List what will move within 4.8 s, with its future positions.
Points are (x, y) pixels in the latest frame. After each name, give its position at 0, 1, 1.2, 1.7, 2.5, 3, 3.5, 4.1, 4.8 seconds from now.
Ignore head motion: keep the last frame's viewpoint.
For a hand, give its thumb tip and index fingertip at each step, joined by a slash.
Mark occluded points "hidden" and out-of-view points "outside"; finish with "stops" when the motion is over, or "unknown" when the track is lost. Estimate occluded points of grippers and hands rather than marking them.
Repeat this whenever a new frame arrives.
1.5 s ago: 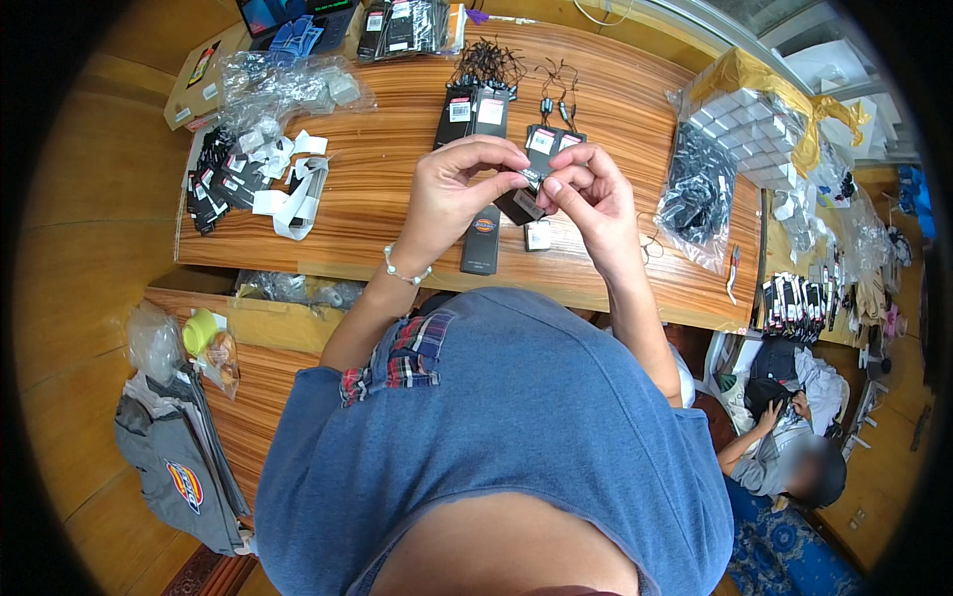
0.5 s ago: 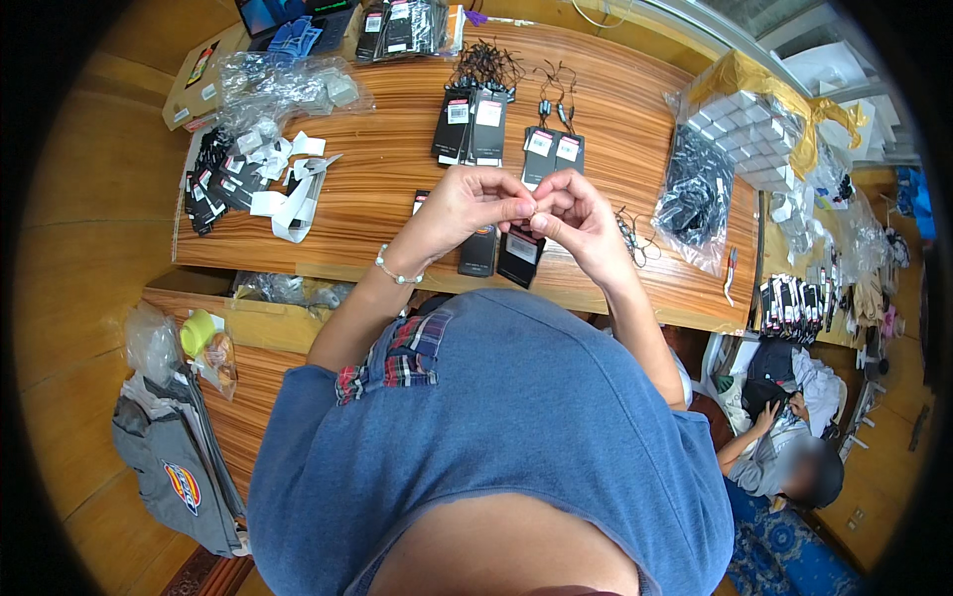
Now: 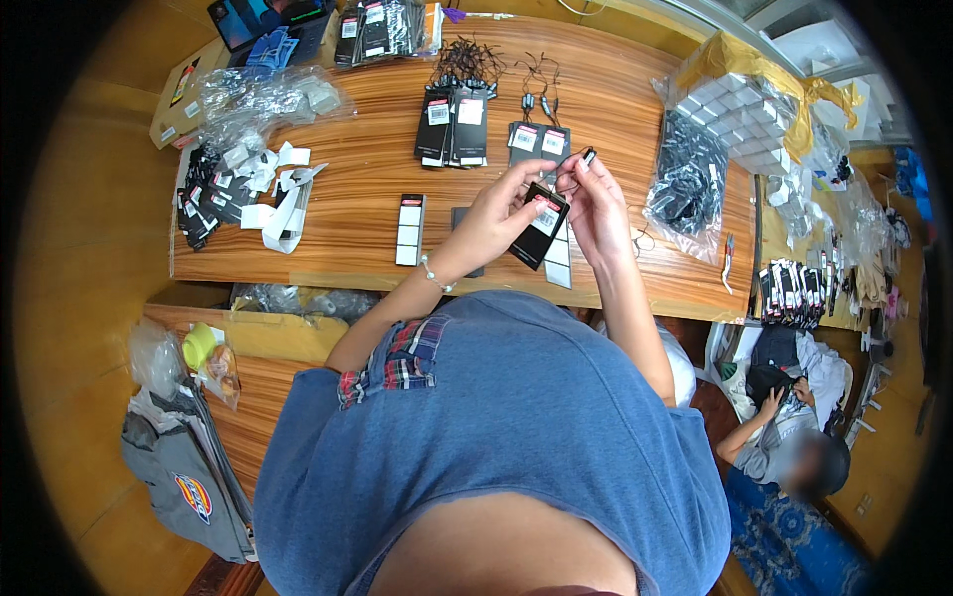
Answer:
black hang tag set with cord: (539, 225) (561, 153) stops
black Dickies hang tag: (465, 238) (465, 238) (465, 238) (465, 238) (467, 242) (499, 262) (516, 257) (510, 260) (575, 260)
small barcode tag: (523, 235) (523, 235) (523, 235) (523, 235) (522, 232) (510, 246) (523, 242) (515, 245) (588, 254)
black cord with plastic seal: hidden hidden hidden hidden hidden hidden (617, 240) (636, 225) (598, 214)
left hand: (544, 203)/(549, 166) (552, 140)/(552, 128) (552, 139)/(553, 126) (523, 169)/(516, 151) (470, 233)/(472, 205) (501, 241)/(507, 223) (514, 235)/(523, 221) (506, 237)/(513, 226) (581, 240)/(590, 235)
right hand: (583, 162)/(570, 162) (593, 28)/(585, 30) (579, 33)/(572, 35) (554, 46)/(550, 48) (530, 234)/(531, 218) (521, 245)/(529, 236) (616, 253)/(616, 250) (651, 213)/(651, 212) (614, 200)/(611, 187)

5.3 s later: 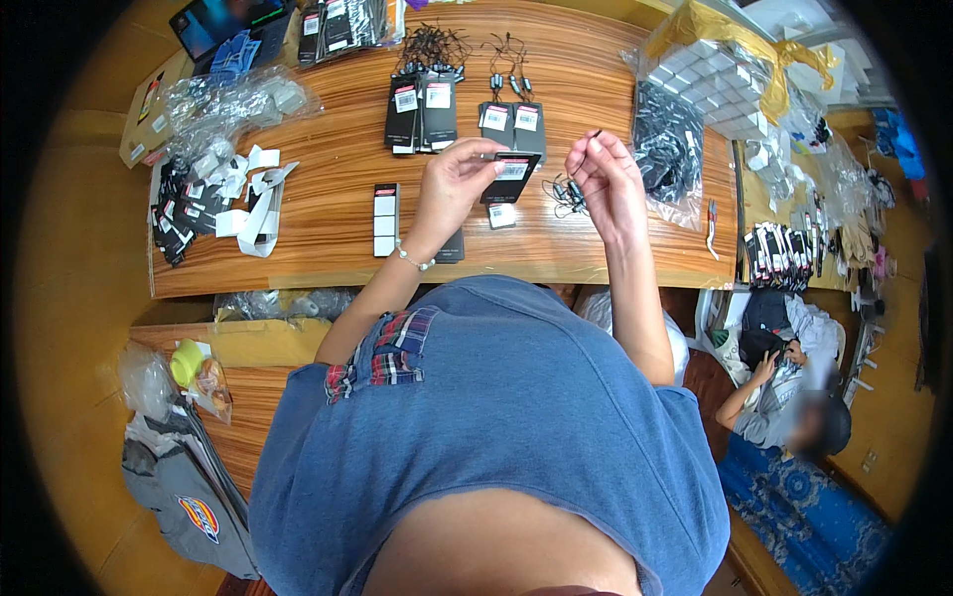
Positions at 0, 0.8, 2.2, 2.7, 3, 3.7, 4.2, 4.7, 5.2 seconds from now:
black Dickies hang tag: (508, 177) (504, 166) (499, 190) (511, 173) (511, 189) (491, 188) (465, 192) (468, 183) (459, 185)
small barcode tag: (512, 168) (509, 159) (509, 171) (504, 170) (501, 169) (491, 166) hidden hidden hidden
black cord with plastic seal: (575, 179) (546, 201) (540, 159) (541, 178) (544, 151) (530, 154) (467, 170) (484, 165) (484, 152)
narrow tag with white panels: (386, 221) (386, 221) (386, 221) (386, 221) (386, 221) (384, 220) (433, 180) (460, 150) (465, 157)
left hand: (503, 168)/(506, 154) (507, 159)/(510, 146) (508, 167)/(510, 152) (502, 171)/(514, 160) (497, 180)/(510, 163) (384, 212)/(378, 178) (440, 165)/(429, 145) (466, 158)/(467, 139) (469, 161)/(471, 145)
right hand: (596, 143)/(593, 135) (525, 160)/(528, 165) (520, 160)/(529, 150) (530, 153)/(522, 153) (573, 115)/(564, 118) (553, 129)/(553, 109) (474, 158)/(481, 140) (489, 150)/(503, 130) (490, 150)/(504, 138)

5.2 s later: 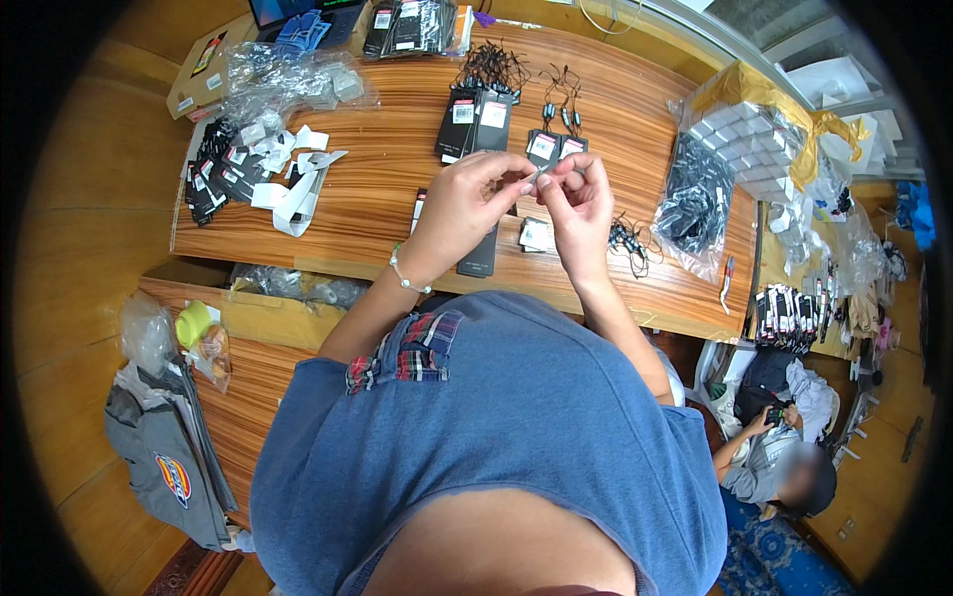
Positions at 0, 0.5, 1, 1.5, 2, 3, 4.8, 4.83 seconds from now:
black Dickies hang tag: (514, 203) (506, 204) (564, 207) (560, 216) (535, 269) (532, 221) (514, 220) (512, 225)
black cord with plastic seal: (538, 177) (536, 176) (562, 162) (558, 167) (555, 161) (559, 182) (531, 191) (531, 191)
narrow tag with white panels: (524, 179) (527, 170) (529, 178) hidden hidden (570, 244) hidden hidden
left hand: (524, 183)/(528, 169) (515, 184)/(525, 173) (506, 178)/(515, 173) (527, 182)/(521, 172) (530, 195)/(532, 187) (534, 193)/(540, 191) (527, 193)/(533, 182) (527, 193)/(532, 184)
right hand: (543, 177)/(558, 168) (544, 172)/(539, 163) (617, 138)/(610, 137) (626, 147)/(614, 140) (577, 146)/(562, 147) (612, 126)/(604, 123) (544, 194)/(555, 176) (543, 195)/(554, 177)

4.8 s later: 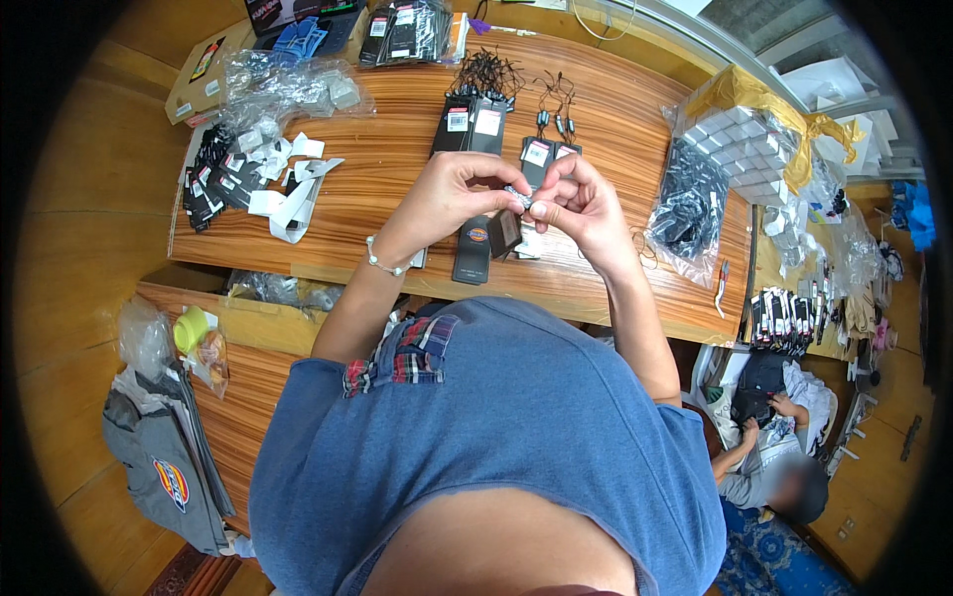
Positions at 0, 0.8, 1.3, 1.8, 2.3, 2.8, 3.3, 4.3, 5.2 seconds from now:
black Dickies hang tag: (505, 232) (558, 247) (551, 209) (539, 177) (537, 172) stops
small barcode tag: hidden hidden (558, 201) (541, 159) (536, 153) stops
black cord with plastic seal: (523, 200) (568, 186) (615, 172) (572, 122) (542, 119) (535, 123) (543, 120) stops
left hand: (519, 202)/(524, 192) (530, 180)/(524, 155) (554, 211)/(562, 174) (536, 159)/(539, 142) (528, 155)/(532, 136) (533, 169)/(520, 137) (472, 241)/(470, 215) (444, 260)/(438, 238) (455, 260)/(450, 236)
right hand: (535, 203)/(546, 185) (564, 197)/(557, 206) (614, 172)/(601, 171) (634, 73)/(620, 77) (574, 48)/(565, 56) (547, 58)/(540, 65) (539, 218)/(538, 212) (566, 88)/(558, 80) (582, 100)/(576, 99)

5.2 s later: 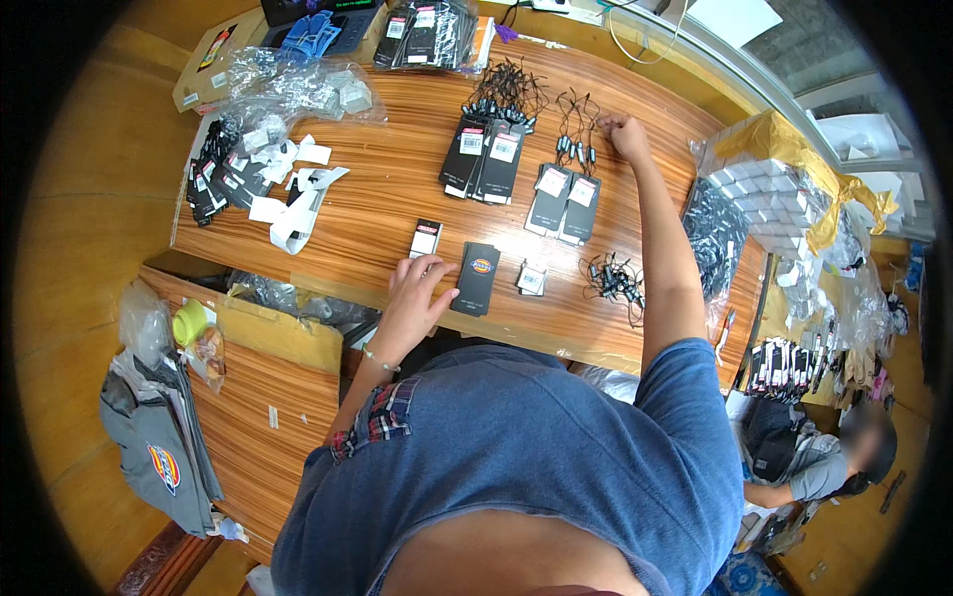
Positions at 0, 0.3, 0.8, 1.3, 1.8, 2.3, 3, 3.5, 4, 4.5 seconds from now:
right hand: (608, 124)/(601, 121) (611, 128)/(598, 117) (604, 115)/(594, 102) (594, 111)/(579, 100) (592, 104)/(582, 92) (589, 101)/(581, 91) (598, 111)/(584, 99) (607, 106)/(597, 94) (606, 107)/(596, 93) (598, 106)/(586, 97)

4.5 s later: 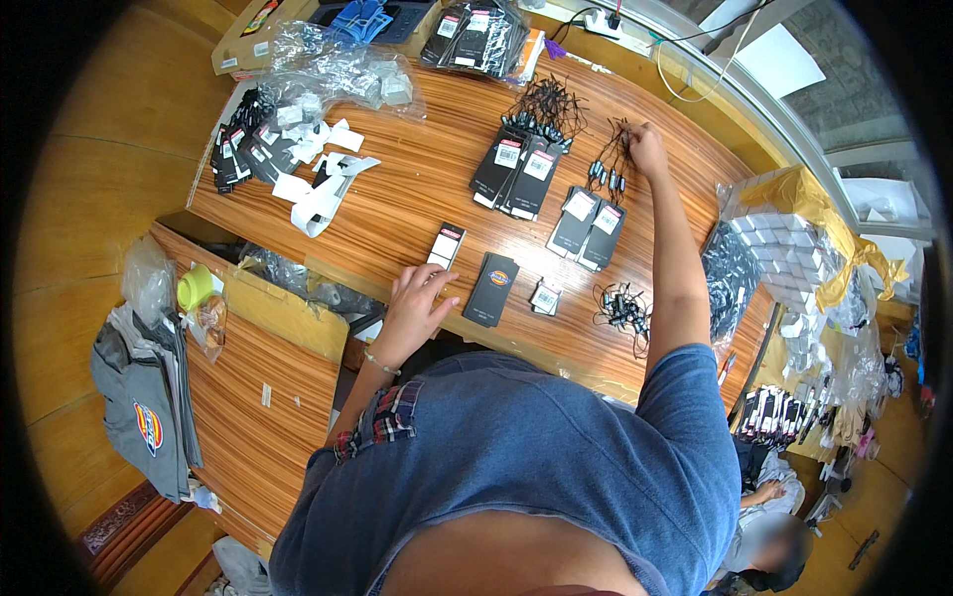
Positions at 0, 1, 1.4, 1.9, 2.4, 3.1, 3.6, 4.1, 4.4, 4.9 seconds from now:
black Dickies hang tag: (490, 289) (490, 289) (490, 289) (490, 289) (490, 289) (493, 290) (493, 294) (521, 318) (534, 322) (567, 356)
small barcode tag: (546, 297) (546, 297) (546, 297) (546, 297) (546, 297) (553, 294) (550, 297) (531, 311) (546, 317) (578, 360)
black cord with plastic seal: hidden hidden hidden hidden hidden hidden hidden (630, 320) (649, 326) (629, 328)
left hand: (456, 301)/(455, 276) (456, 302)/(454, 280) (461, 305)/(459, 281) (457, 308)/(455, 282) (494, 285)/(507, 247) (490, 275)/(497, 256) (496, 277)/(501, 255) (522, 302)/(532, 279) (535, 305)/(548, 284) (569, 337)/(586, 324)
right hand: (633, 135)/(623, 124) (639, 141)/(632, 128) (626, 135)/(623, 130) (638, 155)/(637, 147) (562, 292)/(572, 273) (555, 291)/(563, 276) (552, 290)/(558, 277) (632, 326)/(634, 321) (652, 330)/(659, 328) (638, 333)/(645, 318)

